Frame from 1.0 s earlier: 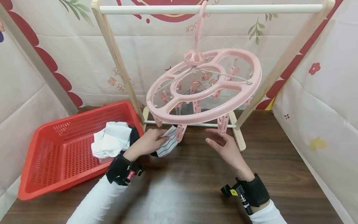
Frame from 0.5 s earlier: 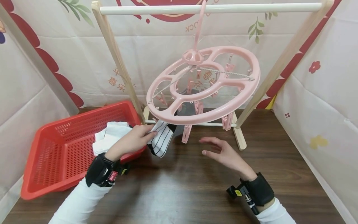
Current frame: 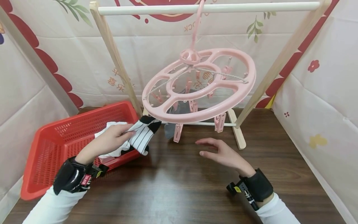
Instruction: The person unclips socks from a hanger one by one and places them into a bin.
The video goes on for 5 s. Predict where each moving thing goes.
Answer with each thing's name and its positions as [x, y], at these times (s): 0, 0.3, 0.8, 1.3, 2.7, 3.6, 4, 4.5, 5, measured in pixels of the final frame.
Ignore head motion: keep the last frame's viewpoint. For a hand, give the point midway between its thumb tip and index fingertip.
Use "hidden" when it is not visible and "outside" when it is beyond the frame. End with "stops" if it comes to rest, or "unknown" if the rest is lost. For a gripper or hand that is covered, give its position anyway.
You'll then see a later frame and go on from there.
black and white striped sock: [143, 134] [130, 134] [113, 126] [104, 125] stops
left hand: [143, 133] [130, 133] [113, 125] [105, 118] [148, 92] [161, 108] [171, 116] [183, 127] [200, 130]
right hand: [204, 148] [202, 146] [204, 147] [208, 149] [214, 160] [215, 164] [214, 165] [211, 167] [206, 171]

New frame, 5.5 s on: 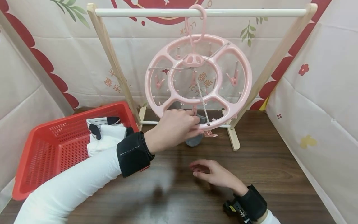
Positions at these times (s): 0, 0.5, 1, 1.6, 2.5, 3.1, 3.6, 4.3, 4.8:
left hand: [203, 131] [209, 129] [209, 131] [178, 117] [178, 123] [178, 121] [179, 146] [191, 134] [193, 129]
right hand: [197, 169] [201, 152] [210, 131] [220, 127] [215, 139] [208, 101] [207, 101] [206, 110] [204, 111]

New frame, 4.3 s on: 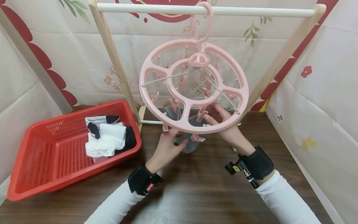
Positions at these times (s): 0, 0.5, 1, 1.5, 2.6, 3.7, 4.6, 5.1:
gray ankle sock: [190, 139] [195, 138] [196, 143] [197, 144] [188, 148] [125, 130] [94, 130] [99, 144]
left hand: [192, 135] [194, 129] [196, 138] [194, 143] [189, 149] [129, 129] [88, 118] [104, 127]
right hand: [208, 110] [206, 111] [207, 110] [208, 110] [215, 106] [193, 134] [190, 152] [194, 157]

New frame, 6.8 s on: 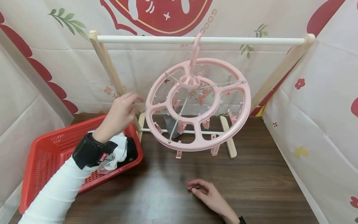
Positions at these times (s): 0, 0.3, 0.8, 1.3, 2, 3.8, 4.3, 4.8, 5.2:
gray ankle sock: [173, 126] [173, 126] [173, 126] [173, 126] [173, 126] [173, 126] [173, 126] [172, 150] [171, 154]
left hand: [145, 104] [151, 106] [155, 115] [162, 128] [180, 140] [199, 162] [175, 156] [178, 146] [177, 151]
right hand: [196, 187] [194, 191] [196, 193] [194, 192] [192, 181] unknown

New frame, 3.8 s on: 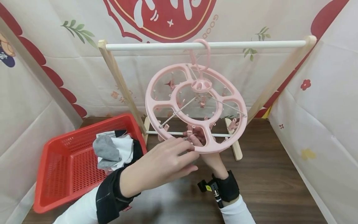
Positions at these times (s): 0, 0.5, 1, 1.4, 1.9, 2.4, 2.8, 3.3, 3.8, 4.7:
gray ankle sock: [177, 129] [177, 129] [176, 151] [175, 156] [176, 156] [177, 160] [168, 161] [155, 152] [142, 147] [118, 136]
left hand: [202, 163] [178, 157] [182, 147] [182, 153] [183, 156] [182, 160] [170, 166] [157, 156] [146, 144] [117, 136]

